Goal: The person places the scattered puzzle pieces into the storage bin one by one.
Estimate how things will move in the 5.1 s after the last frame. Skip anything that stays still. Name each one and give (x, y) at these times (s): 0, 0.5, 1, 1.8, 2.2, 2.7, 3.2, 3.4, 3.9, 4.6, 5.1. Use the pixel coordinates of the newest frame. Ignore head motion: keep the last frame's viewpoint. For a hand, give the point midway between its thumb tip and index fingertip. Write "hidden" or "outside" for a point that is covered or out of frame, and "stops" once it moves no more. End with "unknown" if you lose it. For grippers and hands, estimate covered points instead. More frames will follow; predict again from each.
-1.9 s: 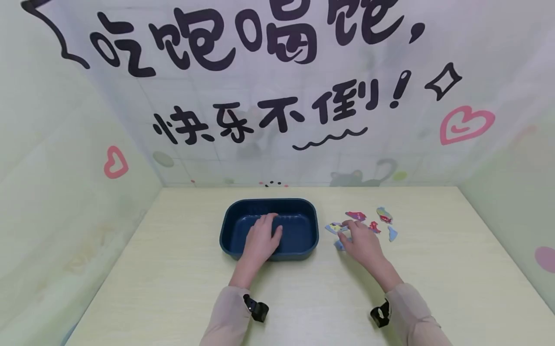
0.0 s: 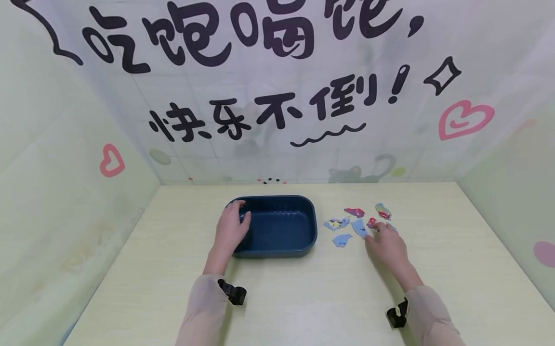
left hand: (239, 207) (225, 206) (217, 205) (216, 208) (220, 210) (222, 212) (222, 215) (222, 216) (222, 217) (223, 207) (223, 211)
right hand: (360, 231) (369, 230) (379, 231) stops

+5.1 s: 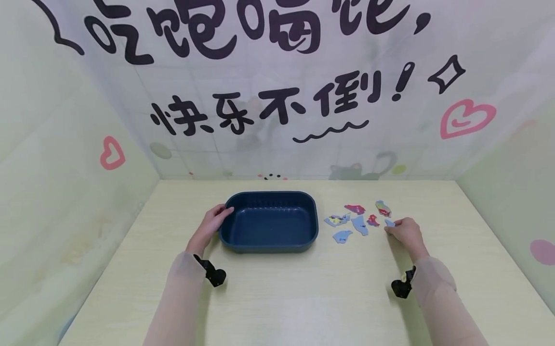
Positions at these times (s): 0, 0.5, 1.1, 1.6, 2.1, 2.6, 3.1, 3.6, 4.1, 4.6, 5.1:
small light blue puzzle piece: (390, 224) (390, 223) (378, 206) (360, 199) (344, 199) (322, 198) (297, 200) (281, 202) (269, 201) (257, 208) (251, 211)
right hand: (381, 228) (381, 225) (367, 210) (350, 200) (335, 200) (313, 200) (290, 200) (275, 202) (262, 201) (253, 205) (246, 209)

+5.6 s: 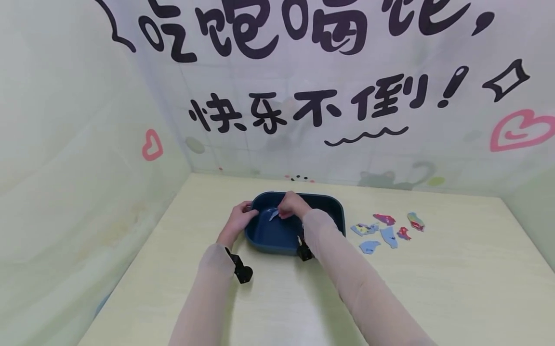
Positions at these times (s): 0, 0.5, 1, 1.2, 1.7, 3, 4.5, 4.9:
right hand: (269, 210) (270, 209) (272, 209) (275, 207) (280, 209) (318, 203) (372, 207) (391, 209)

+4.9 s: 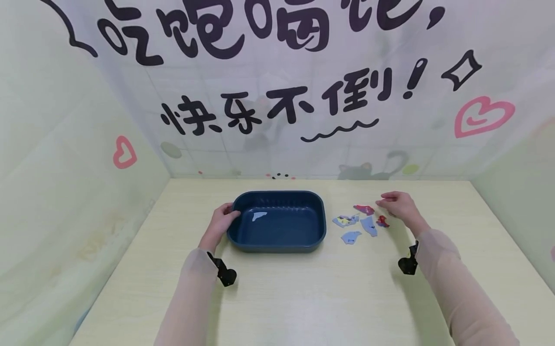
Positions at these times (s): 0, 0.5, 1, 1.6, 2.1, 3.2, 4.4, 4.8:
green, yellow and red puzzle piece: (393, 209) (393, 209) (392, 207) (392, 206) (391, 206) (386, 205) (355, 196) (344, 194)
right hand: (369, 199) (383, 201) (384, 209) (384, 210) (382, 209) (376, 207) (346, 196) (336, 194)

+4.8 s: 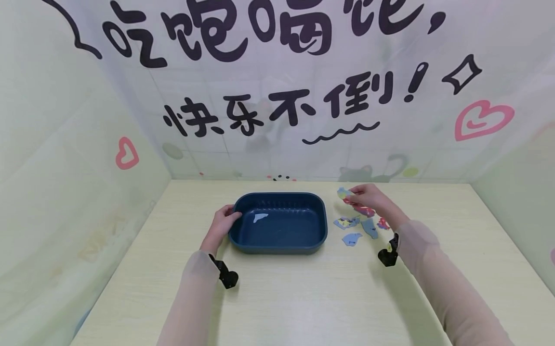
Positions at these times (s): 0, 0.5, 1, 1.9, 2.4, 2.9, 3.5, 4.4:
green, yellow and red puzzle piece: (345, 196) (331, 193) (308, 192) (292, 205) (286, 212) (285, 215) stops
right hand: (337, 196) (323, 194) (301, 192) (284, 202) (277, 210) (276, 213) (272, 212) (282, 207)

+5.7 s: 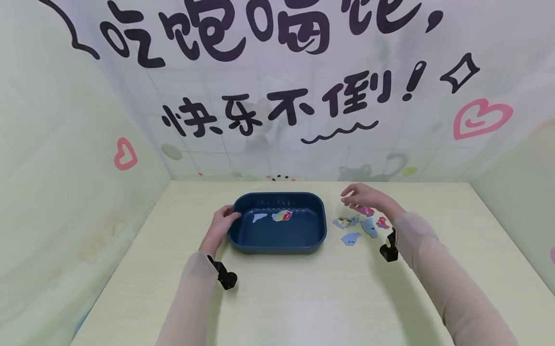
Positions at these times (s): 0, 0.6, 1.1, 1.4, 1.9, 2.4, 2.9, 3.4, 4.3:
small red puzzle piece: (382, 223) (382, 223) (382, 223) (382, 223) (381, 223) (380, 221) (382, 213) (366, 202) (326, 199)
right hand: (333, 199) (354, 208) (365, 215) (372, 220) (372, 225) (371, 225) (370, 219) (355, 206) (319, 201)

